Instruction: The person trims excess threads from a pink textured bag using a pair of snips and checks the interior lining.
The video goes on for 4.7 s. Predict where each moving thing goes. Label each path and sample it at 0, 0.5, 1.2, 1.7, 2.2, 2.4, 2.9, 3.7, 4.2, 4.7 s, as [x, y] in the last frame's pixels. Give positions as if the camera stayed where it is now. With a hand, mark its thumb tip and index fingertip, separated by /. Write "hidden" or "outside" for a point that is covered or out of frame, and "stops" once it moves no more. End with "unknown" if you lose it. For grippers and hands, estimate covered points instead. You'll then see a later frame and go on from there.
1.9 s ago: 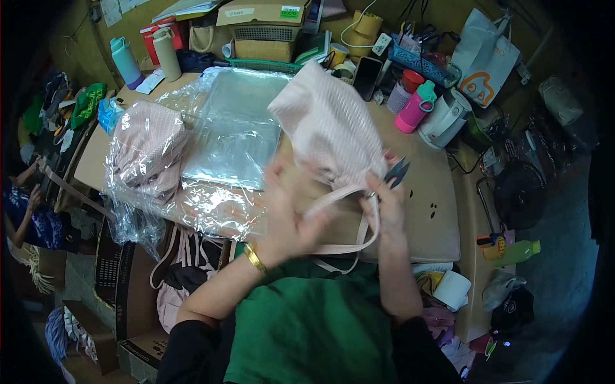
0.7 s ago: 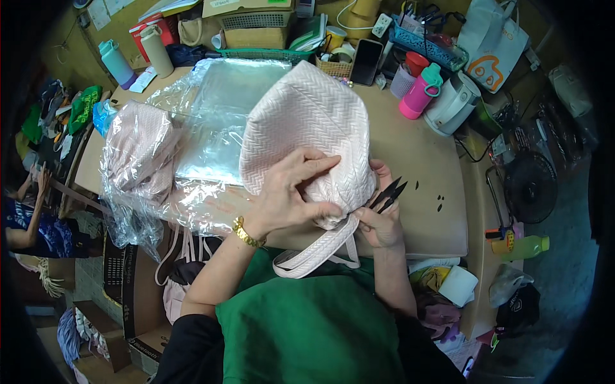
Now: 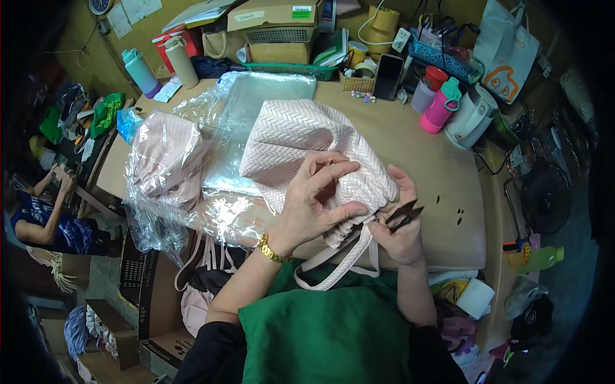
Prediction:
pink textured bag with straps: [312, 149] [307, 158] [313, 163] [312, 163] [324, 161] [326, 160] [327, 162] [330, 162] [344, 158] [337, 147]
black thread snips: [402, 217] [383, 224] [390, 206] [387, 204] [391, 201] [402, 207] [376, 215] [377, 212] [395, 211] [408, 197]
left hand: [363, 211]/[357, 167] [372, 210]/[352, 177] [350, 211]/[332, 183] [363, 210]/[338, 183] [343, 197]/[337, 199] [339, 196]/[333, 202] [345, 200]/[338, 209] [354, 206]/[347, 210] [333, 198]/[347, 201] [366, 208]/[358, 180]
right hand: [370, 221]/[390, 167] [373, 224]/[373, 174] [362, 201]/[370, 179] [362, 203]/[371, 174] [372, 200]/[383, 171] [383, 212]/[405, 185] [374, 221]/[383, 210] [379, 221]/[388, 223] [371, 207]/[368, 211] [387, 195]/[382, 170]

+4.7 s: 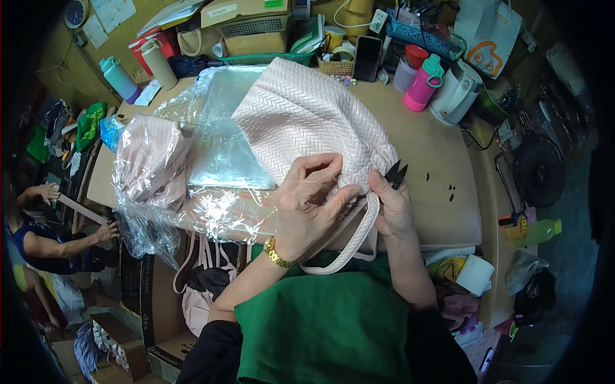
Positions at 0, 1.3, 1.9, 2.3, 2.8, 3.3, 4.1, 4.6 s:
pink textured bag with straps: [317, 130] [290, 144] [292, 148] [293, 146] [309, 148] [311, 152] [321, 115] [325, 113]
black thread snips: [395, 176] [382, 170] [378, 167] [373, 161] [403, 175] [406, 154] [377, 190] [372, 141]
left hand: [352, 189]/[341, 161] [331, 169]/[325, 166] [340, 168]/[335, 164] [341, 168]/[334, 163] [335, 158]/[330, 156] [318, 220]/[315, 209] [321, 183]/[332, 132] [292, 159]/[321, 121]
right hand: [373, 175]/[366, 150] [384, 182]/[393, 162] [386, 180]/[402, 176] [383, 172]/[396, 177] [374, 175]/[387, 169] [383, 172]/[384, 154] [356, 182]/[348, 163] [371, 138]/[365, 117]

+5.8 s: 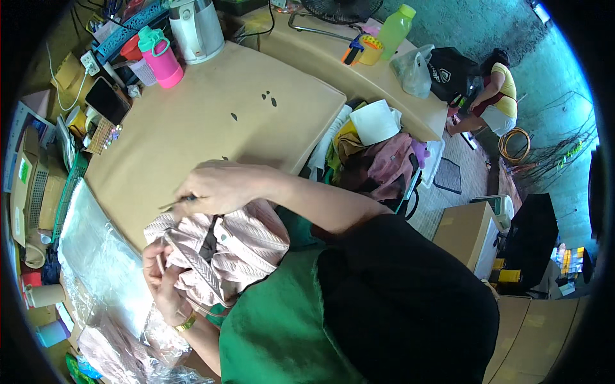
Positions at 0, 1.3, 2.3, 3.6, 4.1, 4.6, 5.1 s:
pink textured bag with straps: [226, 248] [208, 252] [213, 255] [214, 261] [219, 259] [220, 256] [216, 267]
black thread snips: [181, 201] [207, 182] [208, 189] [210, 197] [199, 194] [205, 195] [218, 231]
left hand: [176, 263]/[159, 240] [196, 251]/[162, 234] [195, 259]/[176, 250] [197, 247]/[188, 242] [211, 244]/[196, 233] [199, 244]/[196, 246] [197, 249]/[196, 250]
right hand: [181, 217]/[192, 206] [192, 199]/[210, 197] [194, 218]/[212, 214] [201, 224]/[195, 193] [202, 220]/[199, 205] [207, 223]/[203, 208] [227, 234]/[213, 226]

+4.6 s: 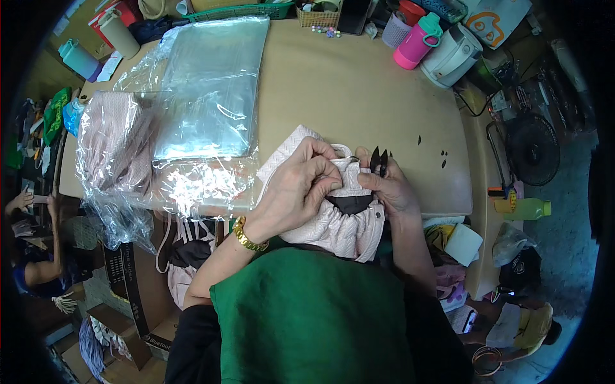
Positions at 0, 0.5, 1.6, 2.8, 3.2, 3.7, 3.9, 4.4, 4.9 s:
pink textured bag with straps: [334, 206] [328, 211] [336, 202] [335, 203] [333, 205] [326, 198] [327, 203] [327, 199] [322, 201]
black thread snips: [379, 163] [369, 196] [380, 160] [390, 163] [366, 184] [399, 157] [350, 158] [364, 160] [370, 153]
left hand: [335, 182]/[331, 180] [336, 185]/[330, 183] [323, 191]/[306, 165] [344, 180]/[341, 175] [345, 174]/[339, 172] [276, 151]/[267, 147] [317, 188]/[303, 165] [319, 178]/[295, 164] [309, 180]/[315, 166]
right hand: [359, 179]/[361, 165] [367, 204]/[374, 190] [362, 164]/[358, 154] [372, 165]/[379, 159] [370, 195]/[383, 182] [364, 169]/[381, 144] [340, 181]/[351, 167] [342, 162]/[352, 173] [348, 157]/[354, 172]

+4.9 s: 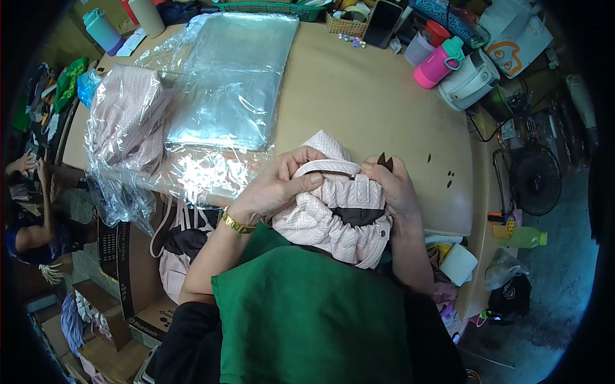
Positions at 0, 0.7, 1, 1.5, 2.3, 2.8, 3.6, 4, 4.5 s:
pink textured bag with straps: [334, 204] [342, 213] [330, 204] [337, 208] [349, 199] [370, 166] [330, 179] [328, 182] [340, 178]
black thread snips: [385, 164] [382, 180] [381, 172] [406, 165] [392, 273] [427, 153] [390, 162] [376, 166] [384, 166]
left hand: [326, 181]/[331, 169] [352, 182]/[342, 179] [293, 156]/[295, 164] [336, 183]/[327, 164] [307, 147]/[327, 115] [346, 140]/[389, 96] [330, 173]/[339, 165] [334, 159]/[337, 140] [335, 172]/[340, 155]
right hand: [364, 165]/[368, 180] [360, 168]/[369, 183] [360, 165]/[369, 182] [386, 156]/[377, 166] [366, 279]/[392, 243] [403, 149]/[424, 133] [377, 156]/[369, 142] [366, 160]/[376, 157] [360, 157]/[364, 173]

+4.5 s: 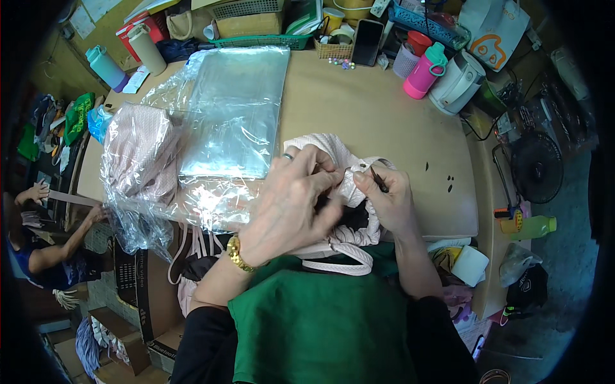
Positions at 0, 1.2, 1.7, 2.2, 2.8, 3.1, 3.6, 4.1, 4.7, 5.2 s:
pink textured bag with straps: [338, 197] [328, 205] [324, 197] [330, 197] [328, 197] [327, 200] [328, 196] [324, 197] [321, 197] [320, 196]
black thread snips: [379, 180] [356, 178] [384, 181] [378, 227] [369, 203] [363, 208] [363, 212] [345, 216] [333, 211] [399, 154]
left hand: [333, 192]/[335, 176] [333, 168]/[324, 171] [276, 172]/[273, 172] [313, 229]/[321, 216] [330, 229]/[324, 213] [319, 226]/[309, 194] [315, 217]/[313, 209] [313, 212]/[309, 208] [313, 213]/[310, 209] [240, 204]/[242, 206]
right hand: [355, 175]/[361, 190] [360, 188]/[363, 173] [368, 183]/[376, 171] [357, 226]/[358, 224] [339, 211]/[337, 207] [330, 222]/[331, 206] [331, 222]/[332, 212] [351, 228]/[351, 204] [338, 215]/[344, 195] [396, 168]/[404, 151]

